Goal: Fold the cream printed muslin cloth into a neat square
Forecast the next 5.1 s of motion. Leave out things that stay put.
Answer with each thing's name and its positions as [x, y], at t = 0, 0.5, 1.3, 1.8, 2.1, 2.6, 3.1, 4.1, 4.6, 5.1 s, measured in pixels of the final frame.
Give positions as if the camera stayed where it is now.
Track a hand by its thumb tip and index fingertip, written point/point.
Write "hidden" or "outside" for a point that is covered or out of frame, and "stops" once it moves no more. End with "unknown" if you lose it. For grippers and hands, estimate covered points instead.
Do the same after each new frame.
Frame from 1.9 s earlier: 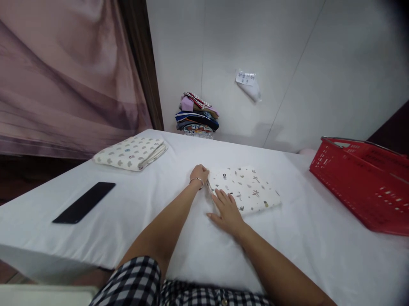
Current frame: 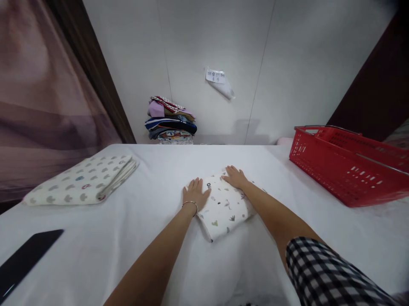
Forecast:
cream printed muslin cloth: [225, 202] [227, 202] [226, 202] [226, 200] [223, 184] [209, 175] [209, 181] stops
left hand: [209, 189]/[202, 180] [209, 189]/[201, 180] [206, 183]/[200, 184] [206, 182]/[201, 180] [207, 164]/[201, 160] [192, 192]/[196, 190] [196, 205]/[196, 201] [198, 202]/[199, 199] [190, 204]/[195, 199] [189, 203]/[194, 204]
right hand: [223, 176]/[225, 168] [224, 173]/[224, 169] [228, 178]/[225, 173] [231, 176]/[225, 170] [239, 160]/[235, 155] [235, 183]/[230, 181] [239, 199]/[231, 192] [221, 193]/[219, 197] stops

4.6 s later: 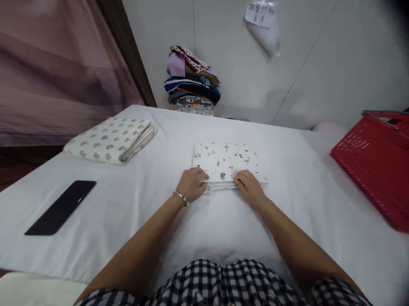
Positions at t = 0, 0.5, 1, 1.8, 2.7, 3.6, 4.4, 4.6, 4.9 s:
left hand: [203, 183]/[208, 179] [202, 183]/[207, 184] [203, 186]/[207, 185] [206, 186]/[208, 184] [205, 187]/[208, 183] [205, 187]/[208, 184] [189, 178]/[191, 178] [189, 169]/[189, 170] [197, 160]/[194, 164]
right hand: [239, 180]/[235, 184] [239, 182]/[235, 186] [238, 183]/[235, 187] [238, 183]/[234, 183] [270, 175]/[267, 174] [262, 181]/[267, 187] [236, 180]/[235, 171] [237, 179]/[235, 170] [215, 180]/[212, 168]

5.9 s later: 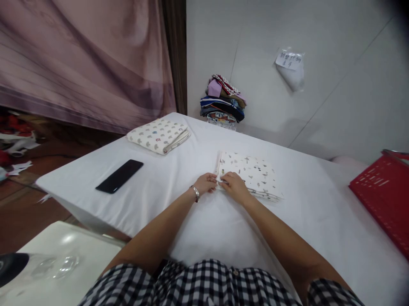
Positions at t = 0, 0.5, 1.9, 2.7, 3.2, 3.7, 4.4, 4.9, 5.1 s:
left hand: [219, 185]/[216, 178] [217, 186]/[216, 177] [224, 151]/[219, 153] [234, 169]/[232, 161] unknown
right hand: [220, 183]/[219, 181] [221, 184]/[221, 186] [220, 187]/[217, 187] [227, 191]/[221, 190] [256, 176]/[259, 170] [256, 176]/[259, 170] [237, 180]/[238, 172] [237, 179]/[238, 172] [243, 165]/[244, 159]

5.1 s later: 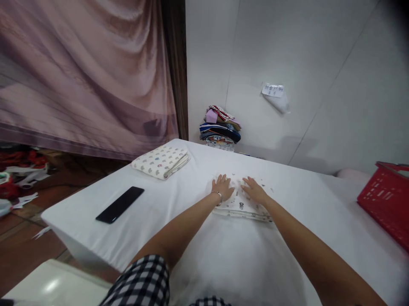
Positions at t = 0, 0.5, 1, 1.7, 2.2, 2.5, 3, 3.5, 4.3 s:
left hand: [233, 188]/[230, 180] [234, 189]/[227, 179] [233, 187]/[227, 178] [218, 210]/[228, 205] [224, 209]/[235, 207] [225, 209]/[238, 205] stops

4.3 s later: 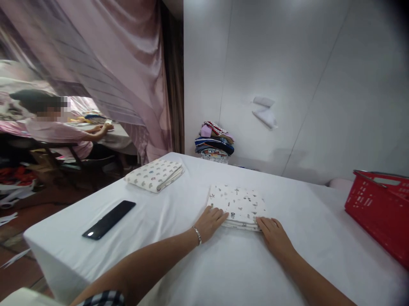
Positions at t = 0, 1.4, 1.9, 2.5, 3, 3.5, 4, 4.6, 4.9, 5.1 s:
cream printed muslin cloth: [236, 205] [239, 205] [237, 202] [239, 200] [275, 206] [254, 243] [256, 246] stops
left hand: [217, 220]/[228, 213] [231, 225]/[235, 207] [229, 214]/[238, 205] [231, 206]/[237, 193] [253, 194]/[254, 174] [238, 217]/[234, 213] [233, 221]/[229, 211] [230, 220]/[229, 218] stops
right hand: [270, 230]/[255, 218] [268, 216]/[256, 205] [266, 227]/[257, 214] [267, 222]/[259, 204] [308, 177]/[302, 154] [256, 197]/[252, 182] [252, 200]/[251, 191] [251, 197]/[252, 197] [251, 197]/[251, 195] [249, 198]/[245, 193]

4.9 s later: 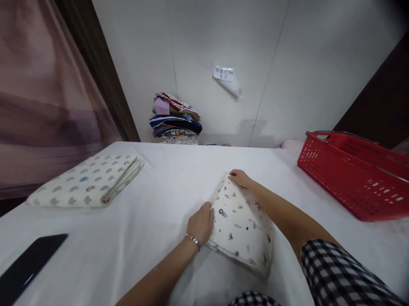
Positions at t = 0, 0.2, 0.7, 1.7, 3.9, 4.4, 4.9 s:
cream printed muslin cloth: [242, 224] [241, 226] [241, 226] [241, 227] [225, 179] [224, 197] [225, 202]
left hand: [213, 211]/[211, 210] [211, 211]/[211, 209] [211, 210]/[211, 209] [211, 210]/[211, 210] [199, 179]/[200, 180] [203, 205]/[196, 203] unknown
right hand: [229, 177]/[228, 176] [227, 179]/[223, 175] [226, 178]/[221, 177] [225, 182]/[220, 183] [250, 172]/[250, 161] [247, 206]/[250, 194] [251, 212]/[247, 207]

